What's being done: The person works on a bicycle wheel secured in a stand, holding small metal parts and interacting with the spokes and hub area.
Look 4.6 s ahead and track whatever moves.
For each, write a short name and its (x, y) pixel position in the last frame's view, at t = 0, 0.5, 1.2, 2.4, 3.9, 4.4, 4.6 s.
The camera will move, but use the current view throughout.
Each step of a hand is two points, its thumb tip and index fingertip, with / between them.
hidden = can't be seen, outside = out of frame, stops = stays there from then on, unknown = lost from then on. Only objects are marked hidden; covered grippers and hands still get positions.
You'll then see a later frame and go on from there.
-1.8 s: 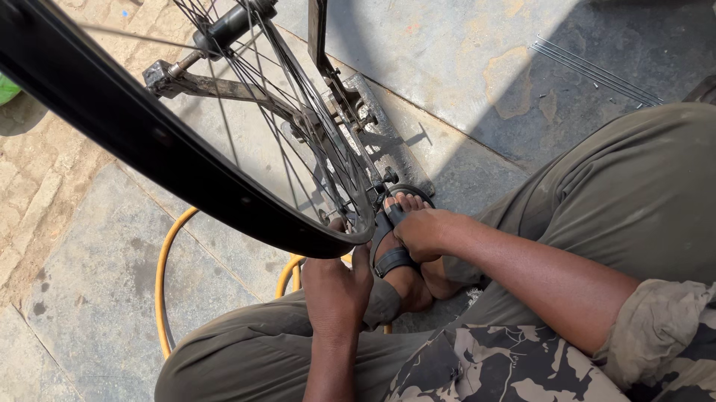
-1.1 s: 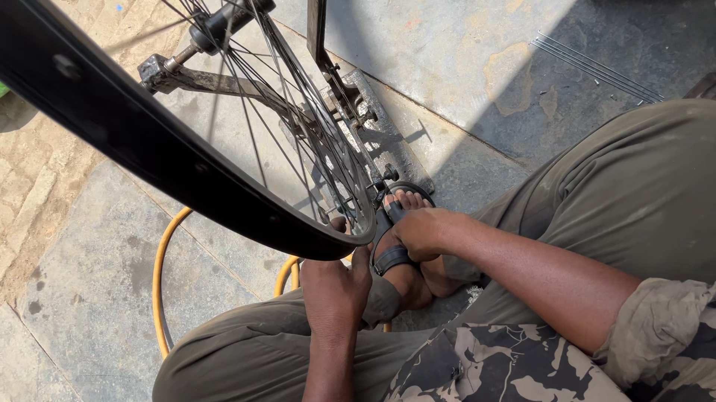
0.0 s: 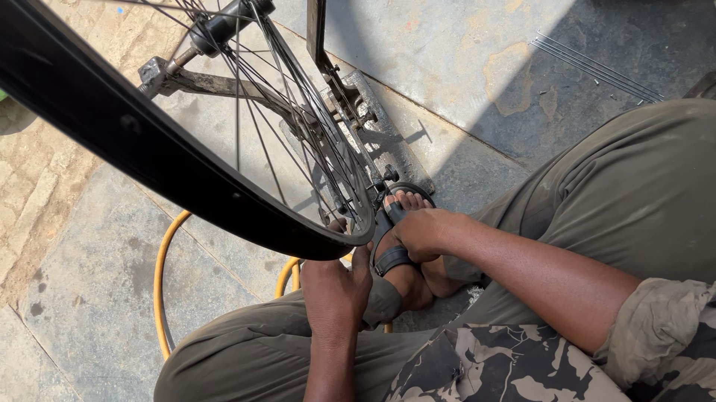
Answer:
black spoked bicycle wheel: (222, 112) (251, 65) (251, 65) (251, 65) (224, 90) (267, 38) (263, 42)
round metal spoke wrench: hidden hidden (409, 248) (411, 242) (353, 230) (391, 214) (383, 219)
left hand: (366, 246)/(343, 225) (384, 270)/(374, 259) (389, 264)/(380, 242) (387, 266)/(378, 246) (400, 240)/(390, 219) (405, 269)/(377, 222) (405, 257)/(391, 226)
right hand: (421, 248)/(408, 242) (413, 243)/(406, 240) (399, 251)/(386, 239) (400, 244)/(396, 234) (319, 241)/(333, 206) (364, 236)/(362, 199) (354, 238)/(354, 203)

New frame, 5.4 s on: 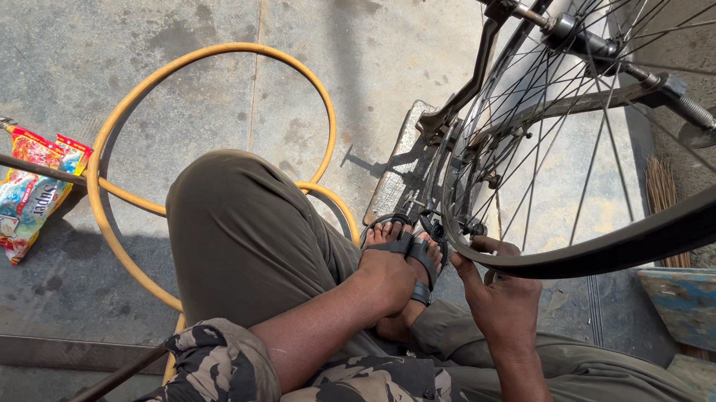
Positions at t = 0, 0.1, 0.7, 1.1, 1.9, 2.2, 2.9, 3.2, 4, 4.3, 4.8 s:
black spoked bicycle wheel: (580, 121) (580, 121) (582, 124) (585, 126) (584, 130) (581, 130) (562, 152) (494, 145) (403, 100) (405, 104) (398, 99)
round metal spoke wrench: (490, 277) (490, 277) hidden hidden (586, 312) (536, 301) (495, 292) (529, 287) (527, 257) (502, 222) (461, 227)
left hand: (401, 293)/(408, 264) (405, 288)/(411, 258) (400, 291)/(411, 255) (406, 286)/(411, 261) (406, 285)/(413, 253) (402, 283)/(406, 261) (429, 264)/(424, 243) (422, 262)/(426, 229) (418, 260)/(404, 220) (418, 261)/(416, 226) (427, 276)/(425, 254)
right hand: (452, 258)/(474, 247) (452, 258)/(475, 247) (455, 254)/(466, 247) (579, 301)/(574, 276) (546, 281)/(561, 275) (494, 273)/(508, 270) (462, 272)/(473, 265) (536, 270)/(535, 262) (537, 252)/(529, 243) (510, 215)/(499, 207) (465, 224)/(461, 213)

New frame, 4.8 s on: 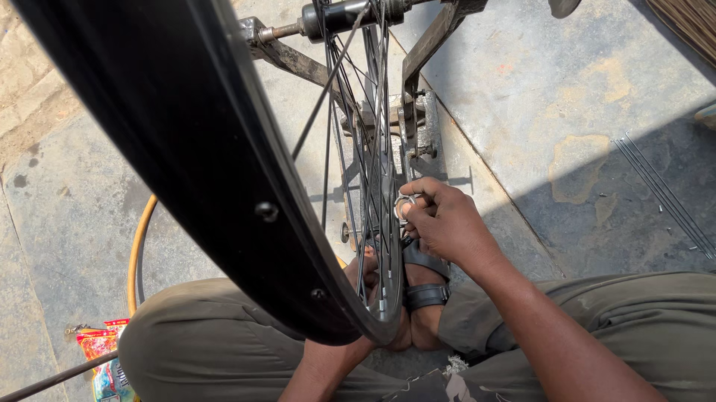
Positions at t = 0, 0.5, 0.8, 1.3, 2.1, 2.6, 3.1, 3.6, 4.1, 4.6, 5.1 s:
black spoked bicycle wheel: (274, 151) (300, 146) (304, 143) (315, 131) (300, 142) (298, 151) (303, 148) (269, 152) (259, 156) (271, 145) (265, 125)
round metal spoke wrench: (408, 209) (401, 220) (402, 205) (446, 188) (396, 219) (397, 220) (398, 218) (393, 215) (391, 219) (398, 221) (374, 211)
left hand: (389, 289)/(382, 265) (384, 299)/(382, 283) (385, 303)/(383, 301) (383, 303)/(381, 295) (386, 300)/(381, 276) (387, 305)/(386, 289) (368, 261)/(364, 254) (374, 229)/(376, 211) (401, 227)/(398, 216) (400, 212)/(387, 212) (380, 206)/(371, 192)
right hand: (405, 207)/(404, 193) (396, 220)/(395, 206) (407, 203)/(404, 194) (448, 185)/(426, 177) (392, 220)/(392, 209) (395, 226)/(397, 210) (394, 225)/(400, 211) (399, 230)/(400, 215) (405, 235)/(402, 217) (404, 220)/(410, 214) (410, 256)/(400, 230)

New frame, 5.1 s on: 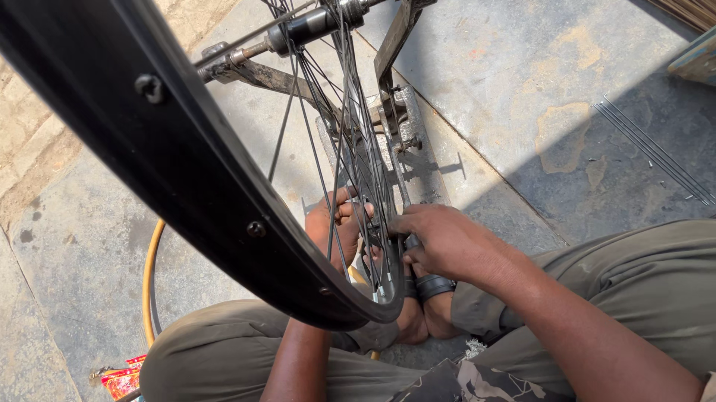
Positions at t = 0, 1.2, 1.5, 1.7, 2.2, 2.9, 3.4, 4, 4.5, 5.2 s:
black spoked bicycle wheel: (241, 151) (249, 175) (247, 172) (248, 169) (264, 173) (272, 174) (268, 180) (268, 170) (273, 167) (277, 158)
round metal spoke wrench: (365, 214) (382, 246) (381, 246) (384, 238) (350, 233) (381, 265) (387, 268) (379, 272) (387, 250) (372, 279)
left hand: (368, 208)/(360, 196) (379, 251)/(393, 227) (388, 252)/(384, 234) (398, 242)/(380, 236) (353, 234)/(349, 219) (381, 266)/(388, 243) (366, 262)/(399, 242) (370, 278)/(384, 255) (390, 253)/(381, 237) (373, 274)/(373, 255)
right hand: (406, 253)/(393, 229) (406, 263)/(404, 244) (405, 258)/(397, 236) (403, 256)/(395, 230) (406, 253)/(398, 226) (410, 253)/(407, 236) (407, 260)/(403, 237) (408, 256)/(402, 236) (412, 258)/(402, 230) (413, 249)/(405, 228)

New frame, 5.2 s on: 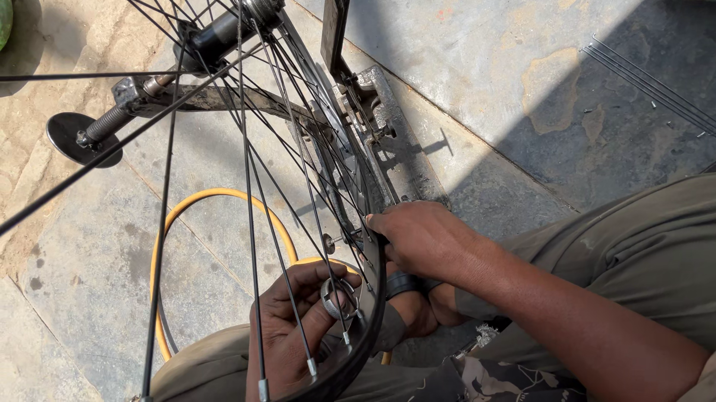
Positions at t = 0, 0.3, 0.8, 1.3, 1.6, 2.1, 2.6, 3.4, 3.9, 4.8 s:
black spoked bicycle wheel: (224, 184) (225, 185) (222, 191) (237, 165) (256, 148) (245, 173) (240, 161) (206, 180) (206, 180) (202, 153)
round metal spoke wrench: (339, 298) (345, 300) (349, 295) (363, 313) (370, 321) hidden hidden hidden hidden hidden
left hand: (338, 293)/(338, 270) (336, 298)/(346, 273) (357, 294)/(339, 284) (308, 307)/(308, 296) (355, 335)/(348, 320) (254, 351)/(240, 327) (356, 323)/(344, 312) (274, 322)/(268, 305) (221, 359)/(210, 332) (338, 329)/(330, 308)
right hand: (388, 250)/(377, 229) (388, 250)/(376, 229) (385, 250)/(378, 232) (389, 265)/(374, 224) (384, 347)/(371, 300) (408, 339)/(413, 319) (420, 332)/(417, 315) (428, 331)/(422, 316) (432, 331)/(424, 316) (437, 327)/(426, 315)

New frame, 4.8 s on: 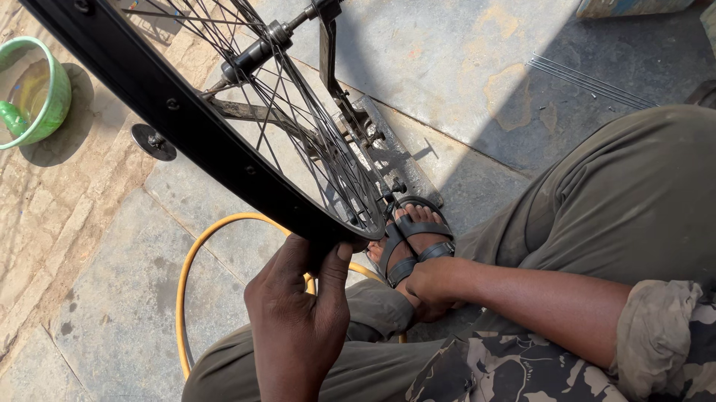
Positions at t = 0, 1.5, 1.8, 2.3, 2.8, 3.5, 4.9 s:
black spoked bicycle wheel: (241, 112) (244, 137) (269, 126) (273, 144) (244, 201) (238, 208) (233, 200)
round metal spoke wrench: hidden (407, 297) (408, 295) (390, 179) (373, 170) (360, 208) (362, 209)
left hand: (340, 242)/(333, 234) (301, 261)/(297, 239) (282, 255)/(284, 228) (304, 189)/(302, 179) (323, 175)/(308, 159) (328, 176)/(317, 159) (328, 175)/(318, 161)
right hand: (431, 310)/(421, 303) (421, 313)/(417, 303) (421, 303)/(416, 300) (385, 190)/(384, 185) (369, 164)/(365, 163) (357, 205)/(356, 199) (356, 202)/(357, 203)

